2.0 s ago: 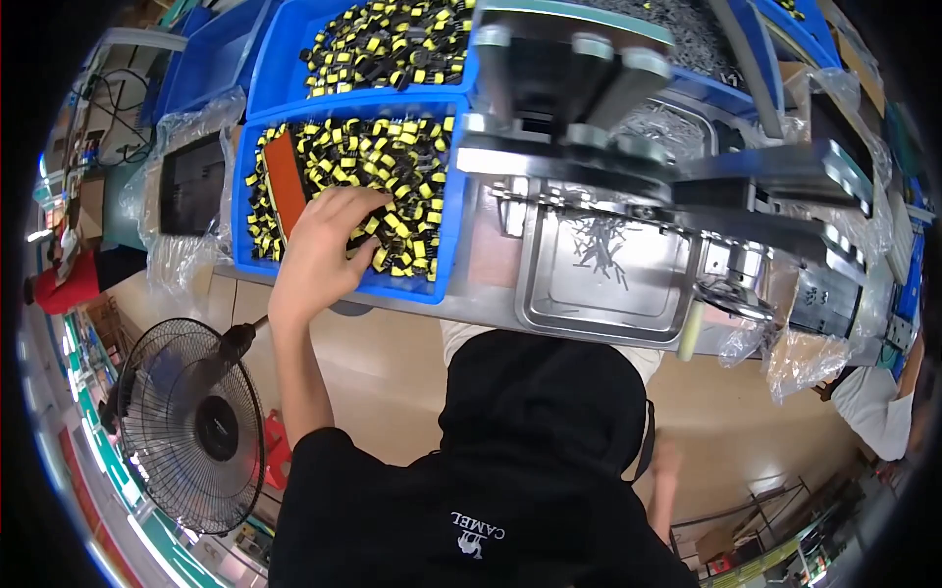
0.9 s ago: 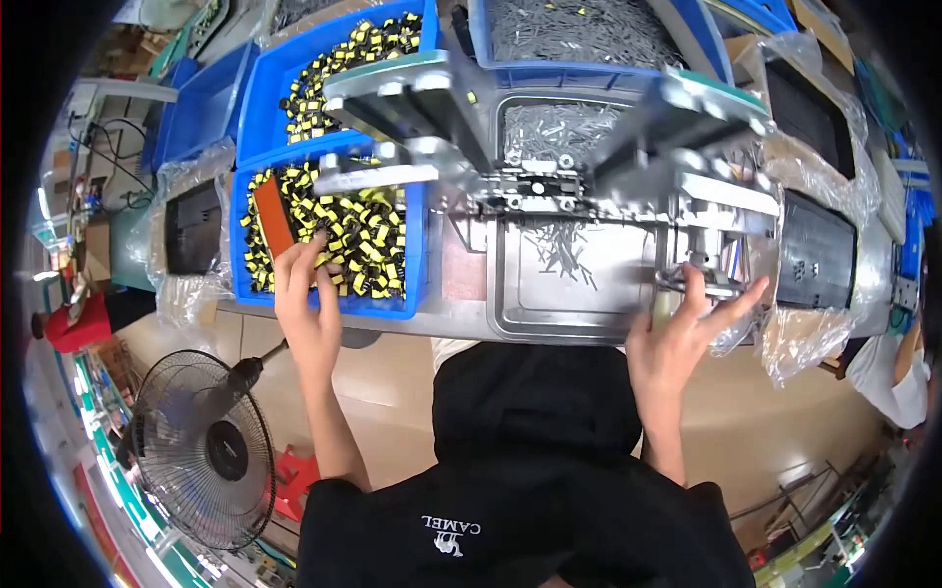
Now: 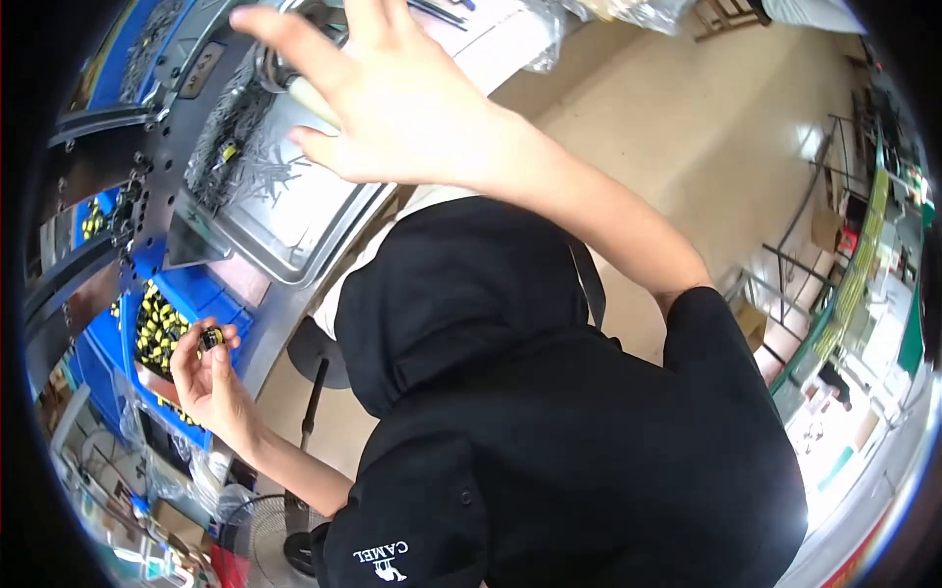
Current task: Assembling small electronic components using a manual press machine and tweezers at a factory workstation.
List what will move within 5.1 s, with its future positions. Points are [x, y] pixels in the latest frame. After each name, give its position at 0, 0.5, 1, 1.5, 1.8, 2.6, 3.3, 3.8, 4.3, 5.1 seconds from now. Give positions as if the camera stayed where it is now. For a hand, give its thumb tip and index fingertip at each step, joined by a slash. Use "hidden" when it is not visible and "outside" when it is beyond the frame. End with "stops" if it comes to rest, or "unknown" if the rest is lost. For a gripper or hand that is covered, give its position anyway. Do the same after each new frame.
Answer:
small black and yellow transformer: [210, 338] [236, 322] [218, 338] hidden hidden hidden [155, 301] [165, 240] [163, 266] [163, 312]
left hand: [215, 348]/[192, 329] [236, 335]/[218, 314] [226, 348]/[199, 330] outside/[154, 584] [201, 569]/[156, 547] unknown
right hand: [341, 95]/[272, 9] [590, 295]/[582, 300] [609, 265]/[601, 271] unknown

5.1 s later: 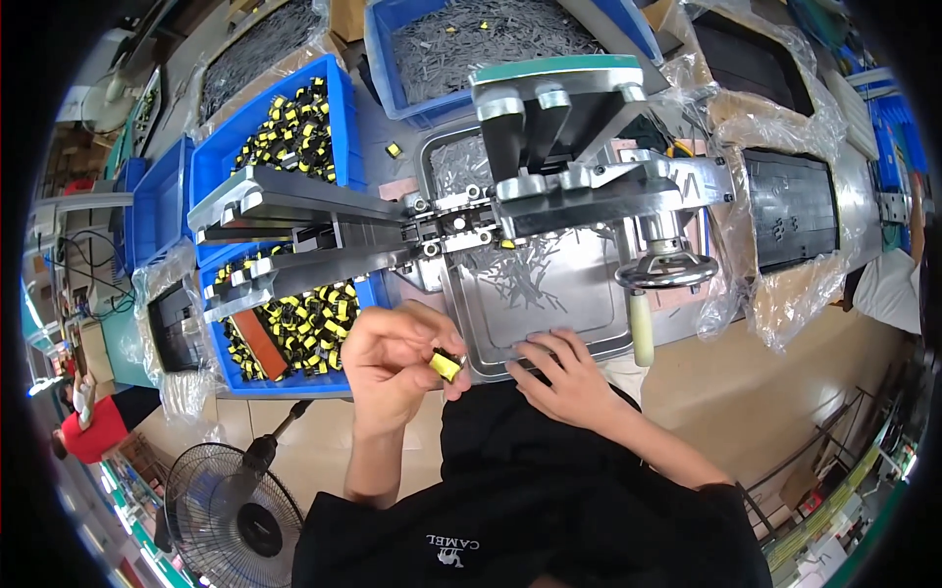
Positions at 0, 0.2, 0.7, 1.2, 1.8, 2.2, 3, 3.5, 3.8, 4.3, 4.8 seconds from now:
small black and yellow transformer: [508, 244] [508, 244] [506, 289] [504, 345] [543, 364] [545, 374] [540, 372] [506, 396] hidden hidden hidden
left hand: [422, 374]/[424, 346] [441, 377]/[444, 342] [330, 307]/[318, 289] [466, 367]/[461, 319] [526, 394]/[509, 343] [533, 402]/[514, 346] [535, 398]/[521, 361] [532, 415]/[530, 367] [313, 298]/[296, 270] [258, 158]/[240, 135] [307, 311]/[306, 296]
right hand: [533, 385]/[516, 366] [527, 377]/[510, 362] [514, 246]/[519, 221] [521, 348]/[498, 309] [554, 376]/[545, 338] [556, 394]/[550, 336] [554, 394]/[563, 349] [586, 403]/[578, 378] [680, 332]/[670, 300] [658, 312]/[657, 259] [653, 305]/[654, 250]

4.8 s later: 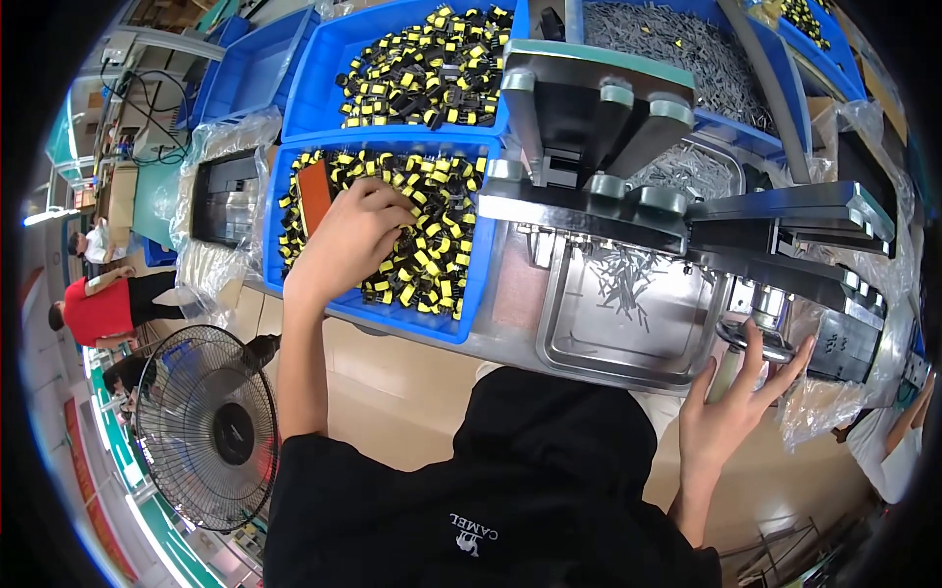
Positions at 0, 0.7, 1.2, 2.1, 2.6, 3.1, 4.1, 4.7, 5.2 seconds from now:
small black and yellow transformer: hidden hidden hidden [513, 290] [635, 271] hidden hidden hidden hidden
metal handwheel with cream crank handle: [757, 340] [757, 340] [757, 340] [757, 340] [751, 340] [748, 342] [749, 314] [757, 315] [757, 314]
left hand: [393, 232]/[398, 216] [405, 236]/[402, 214] [401, 237]/[398, 225] [499, 297]/[500, 272] [615, 297]/[632, 288] [599, 240]/[613, 231] [602, 210]/[625, 198] [601, 213]/[624, 201] [610, 210]/[625, 200]
right hand: [726, 362]/[753, 317] [725, 372]/[754, 322] [717, 370]/[749, 319] [720, 383]/[789, 369] [687, 410]/[705, 407] [684, 399]/[696, 410] [709, 371]/[716, 372] [716, 389]/[721, 391] [715, 379]/[713, 381]

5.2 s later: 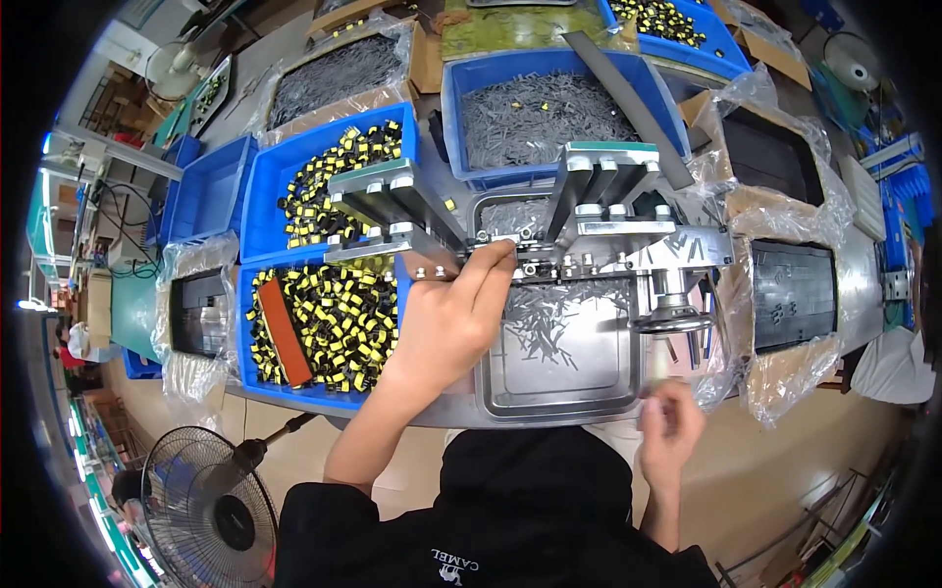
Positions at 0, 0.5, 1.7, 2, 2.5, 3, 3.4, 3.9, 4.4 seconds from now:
right hand: [652, 391]/[653, 394] [675, 392]/[679, 388] [637, 391]/[641, 386] [673, 379]/[676, 376] [662, 379]/[663, 380] [634, 392]/[642, 387] [641, 382]/[652, 383] [646, 371]/[655, 379] [623, 389]/[637, 382]

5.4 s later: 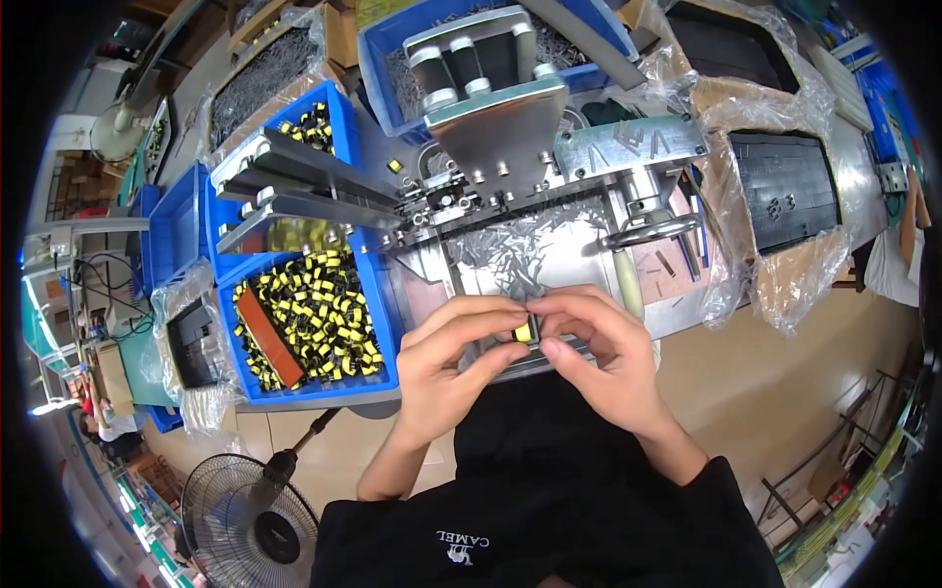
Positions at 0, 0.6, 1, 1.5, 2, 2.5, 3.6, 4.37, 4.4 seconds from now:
small black and yellow transformer: [525, 331] [549, 350] [559, 367] [534, 350] [406, 308] [387, 309] [374, 303] hidden hidden
left hand: [517, 357]/[516, 322] [542, 378]/[531, 330] [552, 395]/[540, 343] [528, 374]/[514, 334] [412, 328]/[393, 295] [392, 328]/[372, 307] [382, 314]/[362, 292] [333, 279]/[326, 262] [341, 284]/[334, 265]
right hand: [547, 350]/[539, 294] [566, 353]/[554, 325] [565, 370]/[559, 352] [544, 357]/[558, 344] [493, 281]/[460, 239] [482, 240]/[445, 201] [554, 280]/[457, 272] [642, 261]/[626, 217] [642, 260]/[627, 213]

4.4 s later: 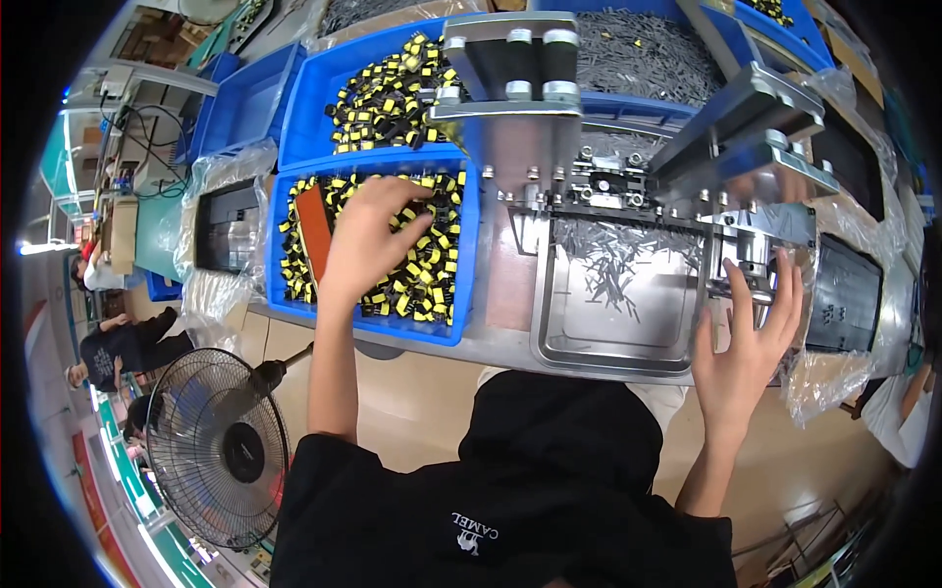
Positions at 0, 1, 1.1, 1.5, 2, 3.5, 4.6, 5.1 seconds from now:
small black and yellow transformer: hidden [438, 249] [446, 253] [483, 274] [588, 254] hidden hidden hidden
left hand: [426, 217]/[427, 194] [425, 252]/[440, 232] [430, 253]/[443, 244] [475, 289]/[469, 259] [569, 273]/[564, 259] [541, 187]/[554, 172] [625, 210]/[611, 189] [637, 199]/[626, 170]
right hand: [728, 312]/[739, 268] [719, 321]/[764, 279] [718, 323]/[765, 281] [711, 323]/[773, 287] [694, 363]/[705, 373] [721, 355]/[728, 366] [733, 325]/[741, 322] [730, 316]/[746, 307]

